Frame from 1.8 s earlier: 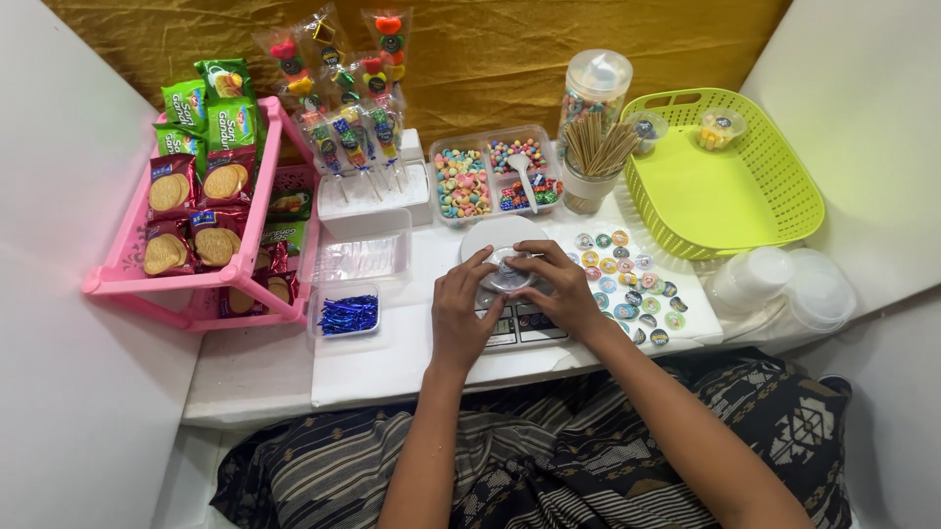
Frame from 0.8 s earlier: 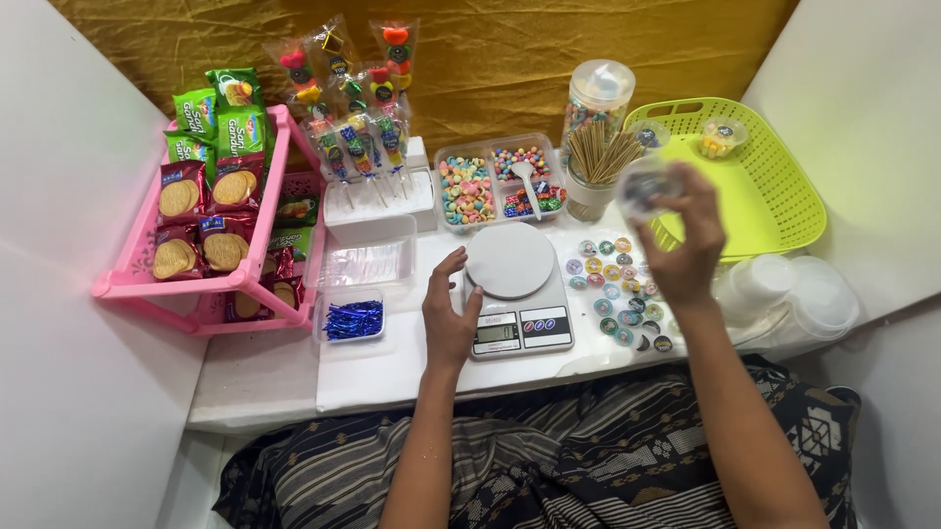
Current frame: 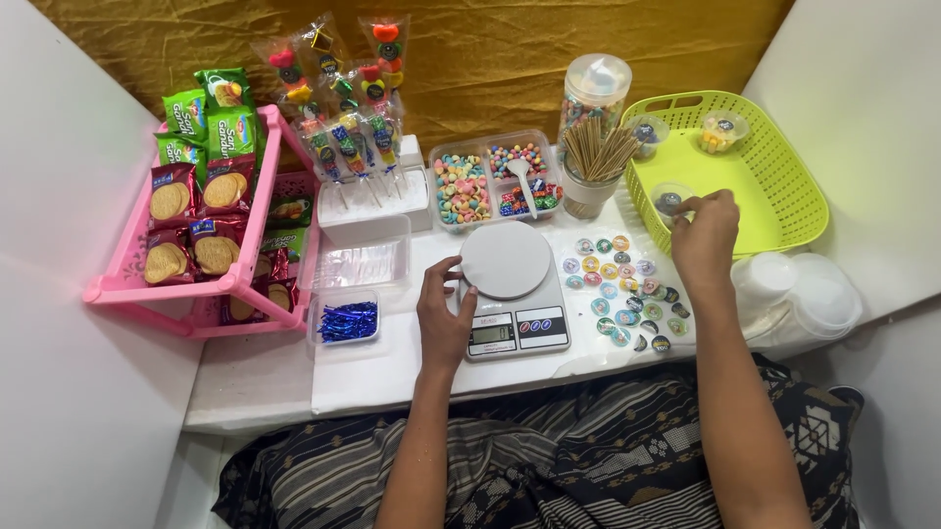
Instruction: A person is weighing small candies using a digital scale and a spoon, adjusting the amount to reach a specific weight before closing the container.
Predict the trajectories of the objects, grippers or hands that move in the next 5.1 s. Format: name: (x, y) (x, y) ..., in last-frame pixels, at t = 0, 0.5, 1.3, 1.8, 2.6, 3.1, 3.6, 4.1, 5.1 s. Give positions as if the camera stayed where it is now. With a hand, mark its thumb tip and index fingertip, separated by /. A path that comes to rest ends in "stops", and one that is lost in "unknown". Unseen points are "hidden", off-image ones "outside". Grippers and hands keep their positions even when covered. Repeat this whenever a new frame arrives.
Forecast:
small closed plastic cup with dark sticker: (670, 204) (658, 186) (651, 167) stops
clear plastic cup with hinged lid: (770, 276) (770, 276) (770, 276) (770, 276) (770, 276) (770, 276) (761, 273) (753, 270) (797, 227)
right hand: (681, 222)/(675, 216) (660, 205)/(667, 195) (645, 203)/(657, 198) (641, 207)/(653, 197) (635, 213)/(652, 194) (640, 211)/(665, 197) (716, 264)/(766, 249) (732, 279)/(760, 256) (779, 232)/(803, 205)

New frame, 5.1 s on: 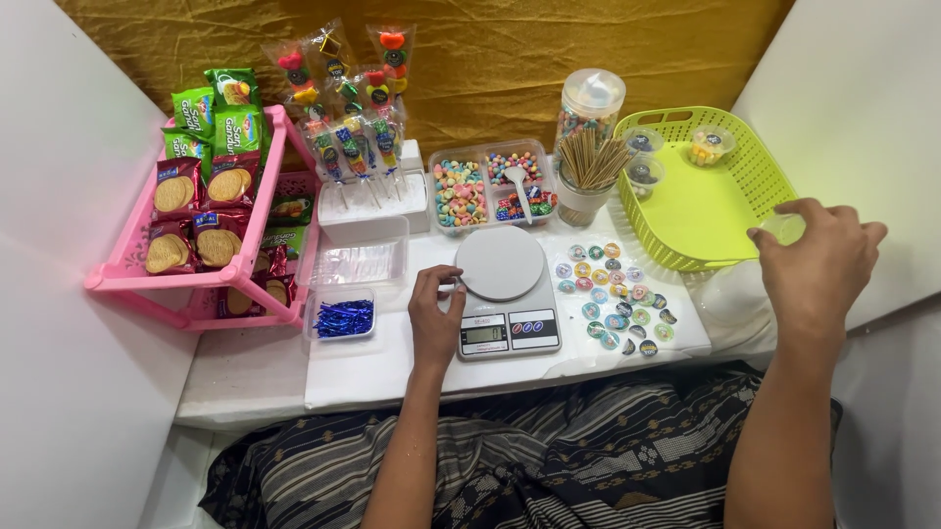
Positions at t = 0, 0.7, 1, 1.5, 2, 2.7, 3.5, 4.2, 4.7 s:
clear plastic cup with hinged lid: (779, 235) (544, 243) (502, 270) stops
small white plastic spoon: (519, 188) (519, 188) (519, 188) (519, 188) (519, 188) (511, 181) (511, 172) (502, 159) (512, 163)
left hand: (462, 293)/(462, 274) (470, 295)/(449, 257) (471, 301)/(445, 249) (469, 298)/(454, 251) (457, 291)/(451, 255) stops
right hand: (762, 240)/(785, 214) (537, 268)/(562, 265) (511, 295)/(522, 294) (526, 275)/(523, 275) (559, 242)/(537, 226) (508, 199)/(503, 198) (513, 162)/(508, 169) (512, 143)/(506, 154) (522, 146)/(513, 154)

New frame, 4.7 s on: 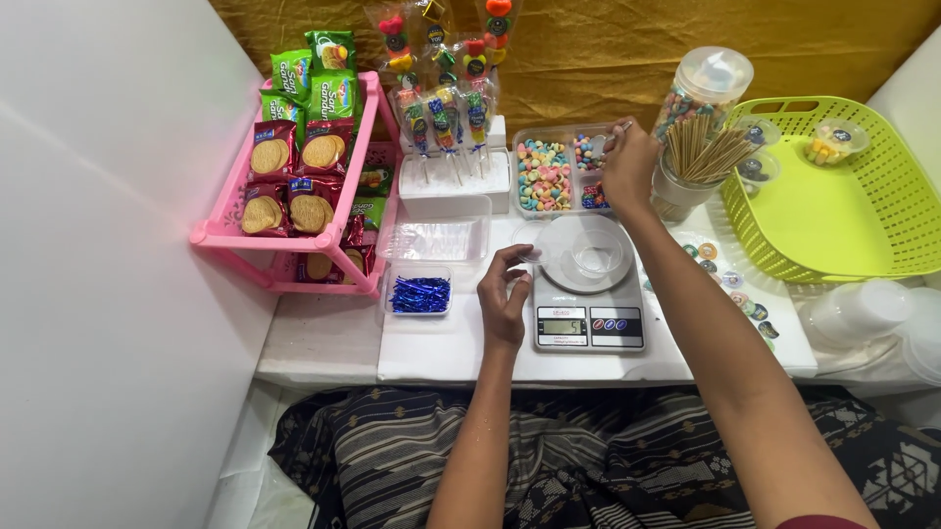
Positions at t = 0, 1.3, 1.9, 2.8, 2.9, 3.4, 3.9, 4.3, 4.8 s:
small white plastic spoon: (607, 145) (608, 152) (612, 148) (604, 147) (600, 148) (592, 133) (609, 155) (605, 152) (600, 145)
right hand: (619, 126)/(607, 135) (623, 129)/(608, 146) (632, 129)/(614, 141) (624, 125)/(608, 143) (618, 120)/(603, 142) (593, 122)/(595, 137) (631, 128)/(618, 146) (620, 129)/(605, 148) (612, 121)/(597, 136)

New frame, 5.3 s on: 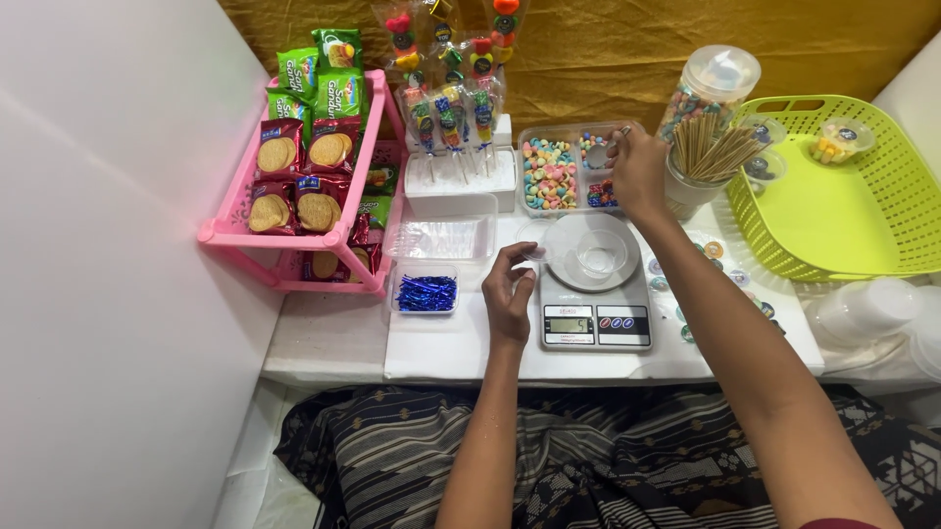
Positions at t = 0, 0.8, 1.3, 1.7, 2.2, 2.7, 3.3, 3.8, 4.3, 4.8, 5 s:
small white plastic spoon: (606, 150) (607, 144) (604, 149) (611, 148) (616, 160) (615, 155) (641, 209) (631, 214) (595, 130) stops
small blue candy: hidden hidden hidden hidden hidden (599, 148) (615, 199) (591, 257) stops
right hand: (620, 129)/(604, 143) (615, 123)/(603, 143) (608, 132)/(594, 147) (625, 128)/(609, 143) (612, 163)/(603, 159) (632, 158)/(621, 150) (677, 205)/(656, 198) (644, 216)/(635, 216) (620, 108)/(610, 115) (607, 112)/(601, 127) (610, 105)/(597, 124)

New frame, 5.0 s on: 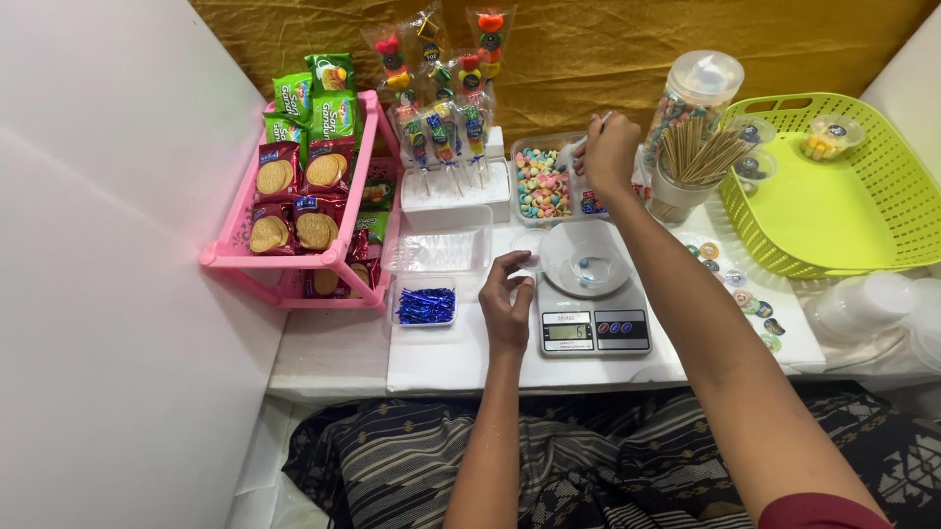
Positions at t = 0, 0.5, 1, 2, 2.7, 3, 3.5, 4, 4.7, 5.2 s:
small white plastic spoon: (585, 141) (592, 123) (579, 140) (612, 115) (618, 137) hidden hidden hidden (615, 158) (613, 148)
right hand: (597, 116)/(585, 134) (603, 93)/(598, 113) (585, 113)/(579, 136) (621, 95)/(611, 102) (626, 144)/(615, 142) (619, 151)/(621, 141) (621, 171)/(622, 151) (615, 161)/(611, 156) (617, 157)/(608, 151) (624, 146)/(619, 143)

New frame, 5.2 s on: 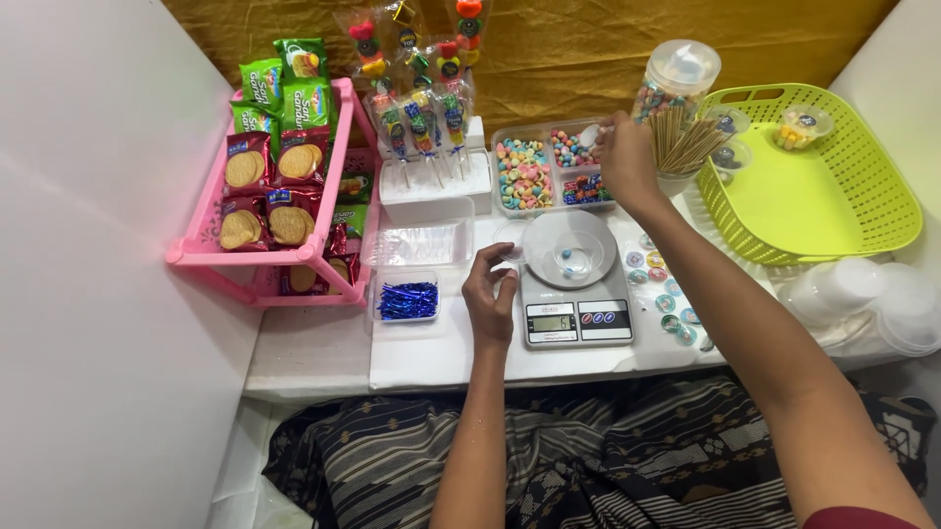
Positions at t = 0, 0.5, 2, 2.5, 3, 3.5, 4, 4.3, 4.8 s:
right hand: (605, 133)/(600, 130) (605, 134)/(604, 126) (605, 124)/(599, 125) (602, 119)/(596, 127) (601, 119)/(594, 131) (593, 114)/(587, 121) (594, 114)/(588, 119) (577, 129)/(584, 130) (600, 117)/(598, 127)

